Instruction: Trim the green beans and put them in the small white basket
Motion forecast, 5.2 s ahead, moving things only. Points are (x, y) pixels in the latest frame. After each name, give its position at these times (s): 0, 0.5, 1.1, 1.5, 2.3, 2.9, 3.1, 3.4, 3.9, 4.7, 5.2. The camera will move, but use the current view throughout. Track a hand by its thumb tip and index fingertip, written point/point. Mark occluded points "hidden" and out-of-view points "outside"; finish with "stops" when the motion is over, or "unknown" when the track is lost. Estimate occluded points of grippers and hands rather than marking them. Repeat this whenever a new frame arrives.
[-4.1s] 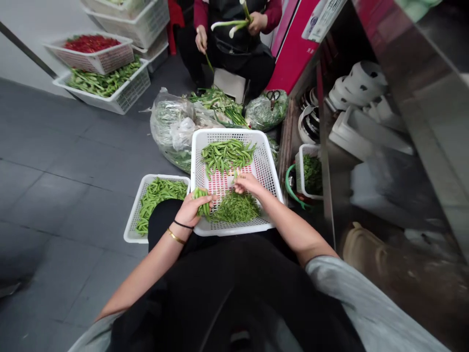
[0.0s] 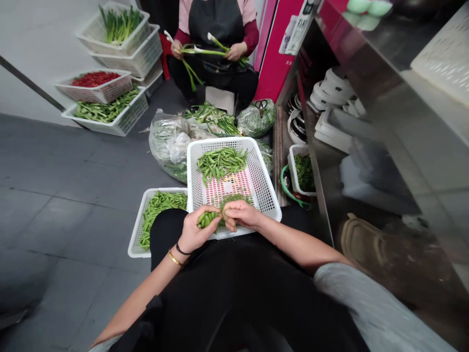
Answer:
handful of green beans: (207, 219) (198, 209) (210, 218) (211, 227) (215, 226) (133, 210) (142, 219) hidden hidden hidden hidden
left hand: (217, 218)/(217, 212) (207, 206)/(204, 201) (220, 214)/(212, 209) (225, 226)/(222, 219) (226, 231)/(222, 221) (147, 197)/(142, 199) (149, 206)/(144, 211) (148, 215)/(143, 219) (168, 224)/(160, 215) (168, 229)/(169, 222) (167, 243)/(168, 233)
right hand: (227, 211)/(228, 219) (233, 174)/(237, 174) (225, 225)/(227, 221) (230, 223)/(233, 226) (224, 222)/(227, 223) (237, 207)/(234, 200) (236, 206)/(232, 198) (232, 205)/(230, 202) (234, 210)/(234, 207) (231, 214)/(232, 213) (233, 214)/(234, 214)

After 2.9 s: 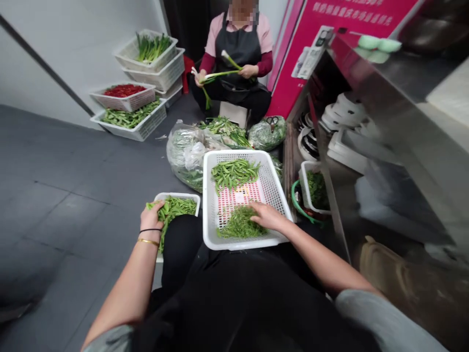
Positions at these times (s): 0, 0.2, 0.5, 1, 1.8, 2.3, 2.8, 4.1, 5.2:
handful of green beans: (155, 208) (159, 218) hidden hidden hidden hidden hidden hidden hidden
handful of green beans: hidden hidden hidden hidden hidden hidden hidden (238, 211) (242, 226)
left hand: (169, 198)/(164, 199) (168, 206)/(162, 210) (164, 215)/(158, 219) (179, 226)/(172, 216) (178, 231)/(180, 224) (176, 245)/(178, 236) unknown
right hand: (254, 216)/(250, 209) (253, 215)/(248, 207) (248, 214)/(246, 211) (249, 219)/(249, 217) (245, 223)/(246, 222) (247, 223)/(248, 224) (243, 177)/(244, 175) (250, 220)/(252, 220) (249, 222)/(250, 222)

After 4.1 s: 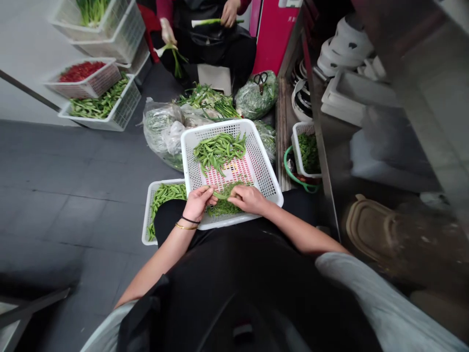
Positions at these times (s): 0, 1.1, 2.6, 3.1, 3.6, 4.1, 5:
handful of green beans: (215, 195) (218, 209) (211, 208) (215, 212) (191, 191) (199, 196) (199, 201)
left hand: (216, 190)/(217, 188) (226, 209)/(227, 209) (218, 209)/(220, 207) (226, 214)/(222, 217) (191, 186)/(194, 183) (211, 191)/(211, 193) (211, 197)/(206, 200)
right hand: (228, 201)/(231, 200) (225, 204)/(228, 204) (232, 197)/(234, 200) (222, 203)/(227, 208) (224, 186)/(230, 181) (224, 190)/(227, 193) (233, 194)/(236, 191)

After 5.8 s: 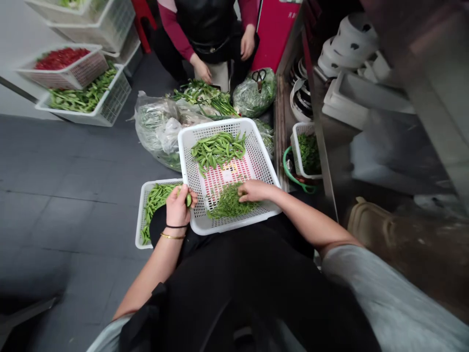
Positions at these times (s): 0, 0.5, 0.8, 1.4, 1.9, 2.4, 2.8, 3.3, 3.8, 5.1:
handful of green beans: (188, 199) (200, 211) (214, 212) (201, 217) (202, 217) (209, 206) (210, 222) (190, 209) (208, 218) (201, 216)
left hand: (193, 187)/(193, 192) (211, 200)/(213, 199) (225, 205)/(220, 208) (212, 206)/(212, 205) (210, 207)/(213, 201) (219, 198)/(217, 197) (223, 212)/(222, 214) (203, 201)/(200, 201) (223, 224)/(218, 222) (209, 201)/(211, 202)
right hand: (235, 197)/(239, 195) (225, 179)/(227, 179) (226, 223)/(232, 225) (234, 216)/(240, 217) (237, 159)/(240, 156) (221, 204)/(223, 200) (222, 206)/(225, 208) (233, 195)/(234, 190) (224, 218)/(233, 219) (231, 169)/(233, 168)

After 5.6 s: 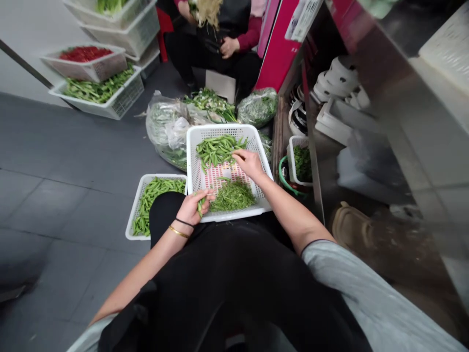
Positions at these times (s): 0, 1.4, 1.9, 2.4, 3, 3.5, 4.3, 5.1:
handful of green beans: (201, 204) (200, 191) (208, 191) (185, 189) (197, 195) (201, 199) (202, 208) (203, 210)
left hand: (212, 192)/(214, 193) (212, 189)/(210, 184) (213, 179)/(209, 184) (187, 179)/(191, 181) (211, 188)/(209, 189) (213, 188)/(206, 193) (216, 197)/(211, 200) (214, 201)/(211, 204)
right hand: (233, 160)/(229, 159) (223, 194)/(226, 196) (228, 179)/(229, 183) (227, 178)/(230, 178) (220, 178)/(223, 179) (215, 198)/(220, 201) (243, 178)/(242, 182) (245, 171)/(245, 174)

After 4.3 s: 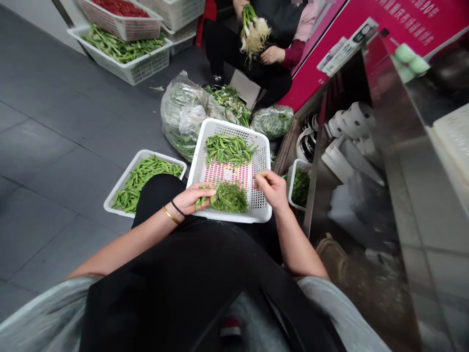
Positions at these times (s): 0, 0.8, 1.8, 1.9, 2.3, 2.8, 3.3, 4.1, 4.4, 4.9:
handful of green beans: (202, 199) (203, 202) (193, 180) (196, 184) (210, 191) (210, 204) (217, 198) (197, 183) (208, 194) (211, 204)
left hand: (219, 193)/(212, 194) (217, 196)/(211, 198) (201, 171)/(200, 170) (206, 176)/(204, 176) (221, 180)/(220, 184) (224, 198)/(221, 200) (226, 204)/(223, 202) (210, 178)/(203, 182) (223, 186)/(222, 187) (226, 198)/(227, 198)
right hand: (250, 182)/(247, 186) (254, 176)/(252, 179) (236, 171)/(235, 167) (235, 167)/(233, 165) (235, 174)/(234, 174) (227, 205)/(227, 210) (224, 198)/(228, 202) (243, 168)/(243, 166) (235, 181)/(233, 180) (231, 189)/(232, 192)

